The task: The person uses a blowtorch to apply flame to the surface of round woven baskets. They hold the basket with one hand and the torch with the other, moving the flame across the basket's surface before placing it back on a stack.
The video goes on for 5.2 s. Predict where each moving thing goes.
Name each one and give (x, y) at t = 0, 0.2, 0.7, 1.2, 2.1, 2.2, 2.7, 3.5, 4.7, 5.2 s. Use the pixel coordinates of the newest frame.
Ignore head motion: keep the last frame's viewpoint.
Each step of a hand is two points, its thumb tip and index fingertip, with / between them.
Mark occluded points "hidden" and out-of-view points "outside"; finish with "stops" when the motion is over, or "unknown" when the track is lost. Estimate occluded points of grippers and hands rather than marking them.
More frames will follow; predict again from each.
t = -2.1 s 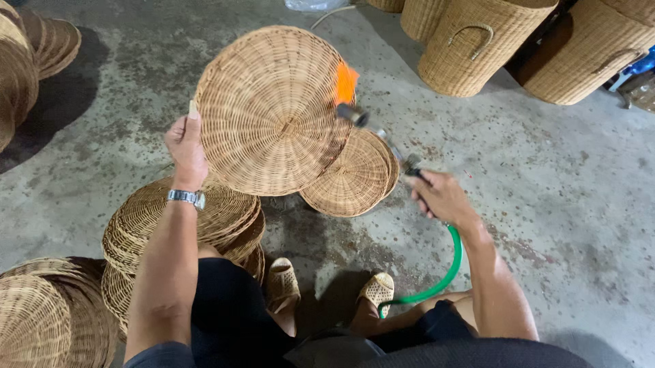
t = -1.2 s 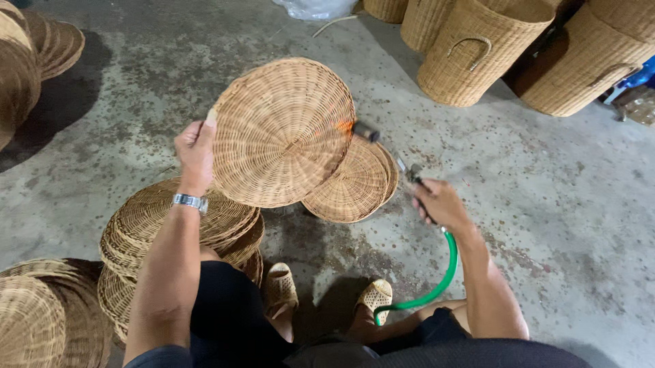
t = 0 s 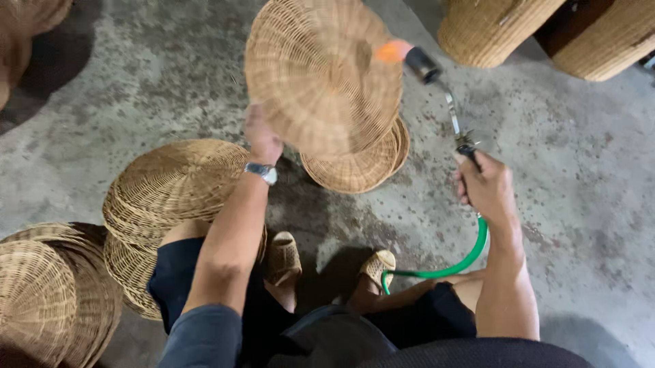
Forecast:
gas blowtorch with green hose: (454, 119) (472, 140) (462, 141) (437, 141) (333, 161) (344, 154) (340, 168) (356, 143) (377, 136) (357, 134)
round woven basket lid: (323, 74) (354, 115) (360, 133) stops
round woven basket lid: (186, 179) (186, 179) (186, 179) (166, 165) (244, 45) (248, 46) (251, 62) (256, 63) (217, 75) (227, 73)
left hand: (260, 104)/(272, 101) (286, 136)/(284, 141) (154, 179)/(141, 186) (130, 164)/(116, 170) (163, 76)/(159, 66) (169, 80)/(166, 68) (167, 84)/(161, 70) (166, 87)/(162, 77) (178, 81)/(178, 73) (165, 87)/(163, 80)
right hand: (457, 160)/(456, 173) (473, 174)/(470, 186) (463, 176)/(461, 189) (443, 177)/(443, 190) (361, 198)/(363, 195) (359, 191)/(359, 188) (360, 204)/(360, 203) (365, 181)/(365, 177) (378, 172)/(382, 184) (377, 169)/(380, 179)

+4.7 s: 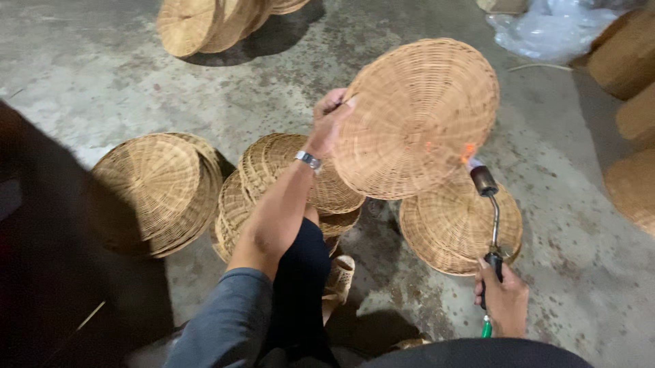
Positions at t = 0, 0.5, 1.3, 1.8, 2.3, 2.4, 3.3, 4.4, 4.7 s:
gas blowtorch with green hose: (495, 227) (478, 215) (505, 204) (514, 197) (501, 197) (482, 190) (603, 202) (559, 191) (483, 205)
round woven basket lid: (416, 119) (402, 120) (404, 135) (405, 150) (406, 150) (407, 152) (455, 163) (444, 179) (438, 125)
left hand: (353, 102)/(357, 96) (342, 102)/(344, 97) (349, 113)/(352, 107) (367, 123)/(366, 118) (372, 124)/(374, 118) (373, 125)/(375, 119) (366, 137)/(376, 129) (408, 153)/(407, 159) (393, 122)/(396, 126)
right hand: (478, 261)/(475, 274) (481, 258)/(478, 269) (504, 246)/(504, 261) (504, 236)/(503, 245) (489, 241)/(490, 248) (482, 242)/(483, 247) (538, 234)/(551, 235) (538, 239)/(533, 250) (480, 256)/(475, 252)

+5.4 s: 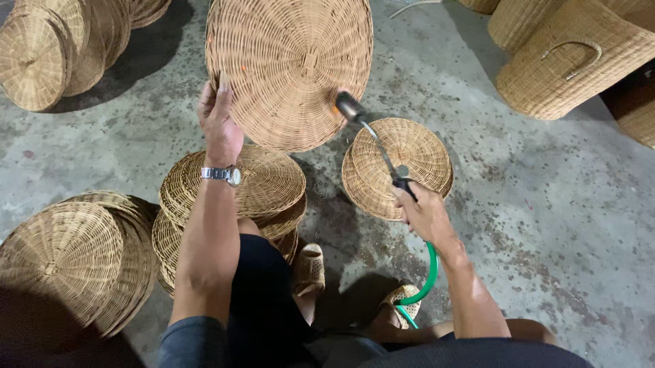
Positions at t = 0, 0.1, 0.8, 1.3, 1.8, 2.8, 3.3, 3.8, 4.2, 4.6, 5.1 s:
gas blowtorch with green hose: (382, 151) (365, 167) (414, 140) (424, 165) (450, 151) (418, 124) (410, 161) (428, 132) (405, 138) (387, 174) (403, 180)
round woven basket lid: (290, 61) (291, 63) (306, 65) (307, 68) (314, 79) (332, 112) (332, 107) (340, 114) (336, 103) (334, 86) (327, 73)
left hand: (225, 88)/(227, 75) (222, 88)/(226, 74) (231, 89)/(229, 74) (227, 89)/(228, 77) (238, 92)/(240, 86) (272, 104)/(274, 111) (269, 101)/(272, 106) (283, 102)/(289, 104) (276, 99)/(282, 100) (266, 91)/(273, 91) (258, 92)/(264, 85)
right hand: (395, 194)/(397, 204) (389, 205)/(392, 216) (426, 185)/(428, 199) (443, 199)/(443, 214) (458, 186)/(457, 204) (434, 172)/(433, 187) (426, 199)/(425, 214) (429, 171)/(426, 188) (421, 184)/(419, 196) (406, 208)/(406, 222) (418, 210)/(420, 228)

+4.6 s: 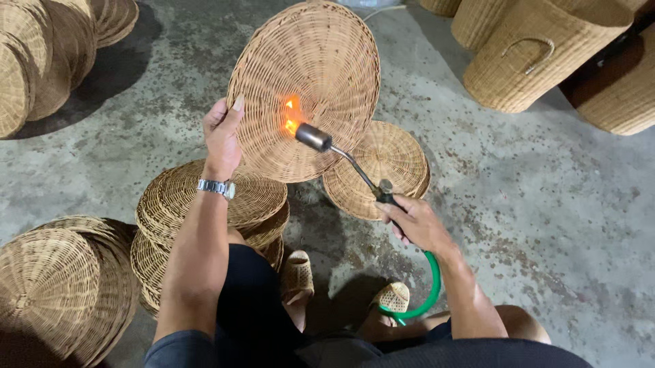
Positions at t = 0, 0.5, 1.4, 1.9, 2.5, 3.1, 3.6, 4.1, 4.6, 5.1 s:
gas blowtorch with green hose: (362, 174) (378, 178) (461, 150) (460, 187) (394, 189) (372, 160) (406, 142) (377, 154) (401, 146) (390, 152)
round woven basket lid: (304, 92) (296, 80) (323, 138) (311, 163) (299, 178) (324, 144) (324, 144) (324, 130) (318, 117) (309, 103)
left hand: (236, 102)/(244, 100) (228, 102)/(234, 96) (313, 123)/(311, 118) (304, 137)/(293, 143) (280, 148)/(278, 149) (268, 122)/(274, 116) (267, 124)/(273, 117) (259, 117)/(264, 110) (247, 111)/(252, 102) (235, 106)/(240, 97)
right hand: (384, 204)/(385, 218) (395, 206)/(399, 223) (464, 194)/(458, 208) (465, 222)/(457, 232) (409, 221)/(406, 231) (393, 200)/(393, 211) (407, 185)/(404, 200) (397, 197)/(394, 208) (404, 188)/(403, 203) (401, 191)/(403, 207)

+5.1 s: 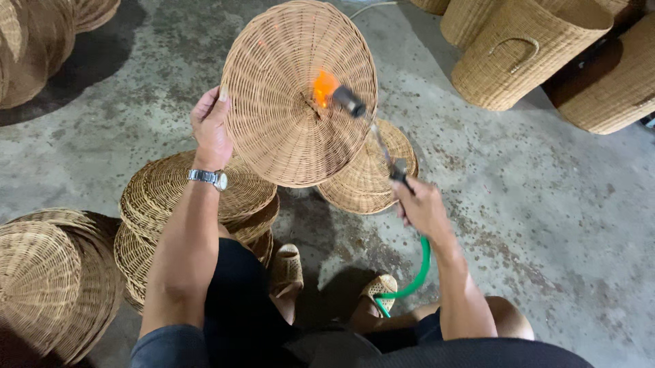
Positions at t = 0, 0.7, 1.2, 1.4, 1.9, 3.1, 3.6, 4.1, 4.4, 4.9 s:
gas blowtorch with green hose: (382, 145) (397, 173) (397, 81) (454, 105) (476, 87) (361, 146) (368, 171) (350, 151) (401, 162) (385, 157)
round woven basket lid: (300, 94) (282, 82) (307, 87) (315, 82) (344, 121) (323, 111) (282, 71) (288, 76) (281, 74) (289, 81)
left hand: (223, 95)/(228, 86) (201, 92)/(201, 79) (217, 96)/(220, 83) (218, 100)/(219, 83) (233, 108)/(234, 100) (257, 108)/(262, 118) (205, 85)/(217, 85) (209, 92)/(219, 93) (196, 88)/(205, 89) (204, 92)/(213, 97)
right hand: (392, 185)/(394, 200) (407, 207)/(406, 222) (402, 145)/(398, 152) (418, 139)/(423, 149) (429, 146)/(446, 138) (383, 191)/(385, 202) (384, 205)/(386, 212) (370, 187)/(375, 201) (414, 197)/(412, 205) (403, 196)/(406, 211)

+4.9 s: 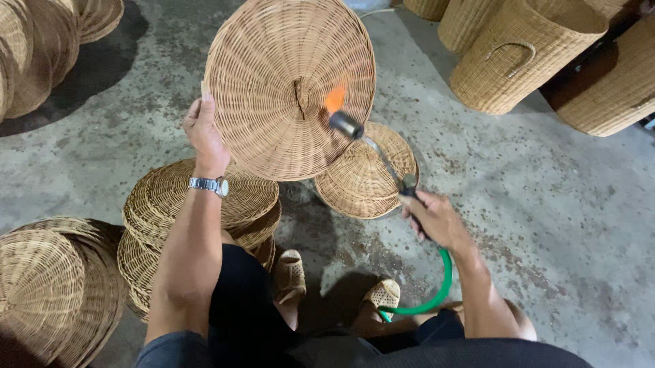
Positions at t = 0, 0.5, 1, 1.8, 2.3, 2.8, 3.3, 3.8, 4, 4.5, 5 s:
gas blowtorch with green hose: (385, 162) (416, 144) (389, 123) (385, 189) (406, 163) (461, 174) (446, 165) (425, 168) (412, 176) (341, 174) (345, 197)
round woven basket lid: (290, 88) (296, 95) (314, 116) (301, 94) (333, 109) (365, 167) stops
round woven basket lid: (212, 194) (212, 194) (212, 194) (212, 194) (212, 194) (212, 194) (171, 207) (191, 189) (204, 167) (292, 106) (297, 98)
left hand: (206, 99)/(215, 104) (213, 99)/(218, 112) (242, 107)/(247, 117) (227, 112)/(238, 110) (268, 139)/(279, 136) (264, 169)/(254, 176) (155, 224)/(127, 231) (163, 188)/(157, 188) (187, 158)/(175, 149) (214, 102)/(219, 96) (216, 102)/(214, 88)
right hand: (403, 200)/(406, 215) (426, 178)/(426, 194) (402, 162)/(405, 179) (405, 221)/(404, 227) (419, 208)/(415, 205) (462, 209)/(459, 223) (447, 197)/(450, 214) (430, 203)/(430, 217) (416, 211)/(417, 218) (356, 217)/(357, 211) (367, 230)/(365, 230)

